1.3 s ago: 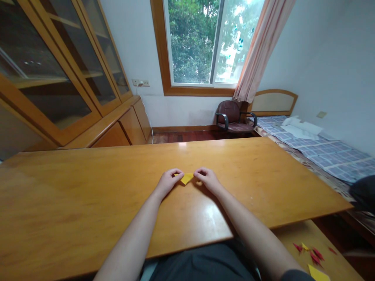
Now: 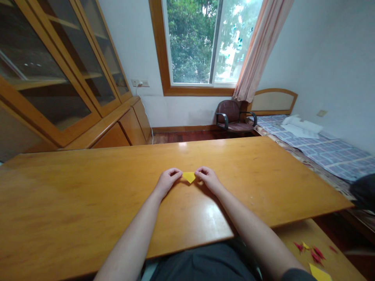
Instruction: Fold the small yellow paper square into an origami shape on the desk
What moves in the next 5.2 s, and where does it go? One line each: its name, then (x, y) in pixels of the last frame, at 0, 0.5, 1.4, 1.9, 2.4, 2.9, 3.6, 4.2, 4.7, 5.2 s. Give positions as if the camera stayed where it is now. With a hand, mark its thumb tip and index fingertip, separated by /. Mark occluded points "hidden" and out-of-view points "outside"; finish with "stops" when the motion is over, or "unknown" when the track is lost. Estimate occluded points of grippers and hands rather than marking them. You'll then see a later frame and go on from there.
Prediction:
left hand: (182, 173)/(182, 176) (177, 169)/(176, 171) (184, 174)/(184, 176) (183, 174)/(184, 176) (183, 173)/(183, 176) (182, 173)/(182, 176) (183, 173)/(183, 175) (187, 177)/(186, 180) (188, 179)/(188, 182) (183, 174)/(181, 177)
right hand: (196, 173)/(196, 175) (199, 170)/(199, 173) (195, 173)/(195, 175) (195, 173)/(195, 175) (196, 172)/(196, 173) (197, 171)/(197, 173) (197, 171)/(197, 173) (193, 176)/(193, 177) (191, 179)/(191, 181) (199, 171)/(199, 173)

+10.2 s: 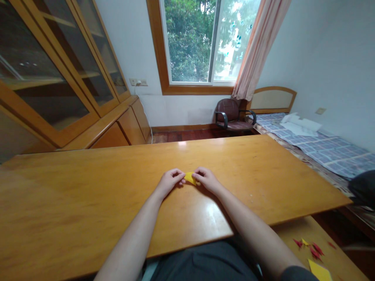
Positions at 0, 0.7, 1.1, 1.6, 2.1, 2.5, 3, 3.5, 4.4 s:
left hand: (186, 175)/(184, 177) (185, 174)/(183, 178) (183, 173)/(182, 177) (184, 173)/(182, 169) (187, 176)/(189, 175) (186, 175)/(188, 176) (187, 175)/(187, 177) (187, 176)/(188, 178) (185, 173)/(184, 176)
right hand: (193, 175)/(194, 177) (195, 172)/(196, 174) (193, 173)/(194, 171) (195, 171)/(195, 166) (195, 172)/(195, 167) (195, 171)/(193, 169) (192, 176)/(191, 175) (193, 176)/(192, 177) (196, 171)/(196, 175)

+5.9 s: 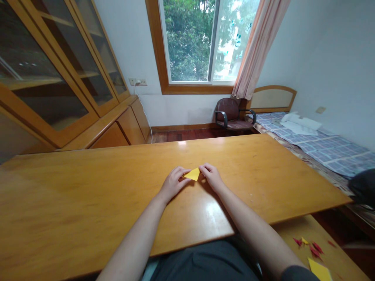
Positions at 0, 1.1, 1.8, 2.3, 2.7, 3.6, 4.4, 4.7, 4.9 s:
left hand: (190, 179)/(192, 172) (185, 175)/(186, 167) (184, 173)/(184, 166) (183, 172)/(183, 166) (184, 173)/(184, 168) (184, 180)/(188, 175) (189, 179)/(185, 177) (189, 179)/(187, 174) (189, 179)/(190, 174)
right hand: (200, 167)/(201, 173) (194, 175)/(194, 178) (195, 174)/(195, 178) (195, 177)/(191, 177) (195, 179)/(190, 177) (194, 178)/(192, 175) stops

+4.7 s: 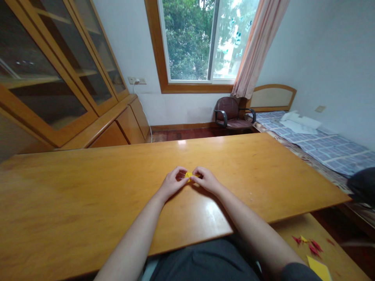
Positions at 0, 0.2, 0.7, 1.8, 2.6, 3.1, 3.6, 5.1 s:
right hand: (191, 177)/(193, 178) (191, 177)/(193, 177) (193, 175)/(194, 174) (192, 175)/(194, 177) (191, 177)/(192, 166) (193, 175)/(194, 166) (192, 177)/(193, 167) (192, 178)/(191, 175)

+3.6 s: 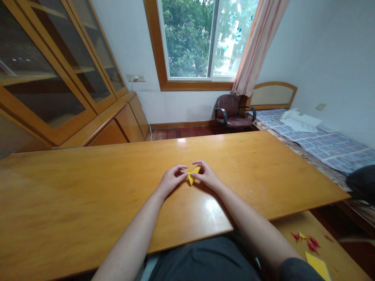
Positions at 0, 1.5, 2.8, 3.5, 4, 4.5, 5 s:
left hand: (187, 174)/(188, 169) (188, 175)/(188, 172) (189, 175)/(189, 176) stops
right hand: (192, 175)/(193, 165) (192, 176)/(190, 174) stops

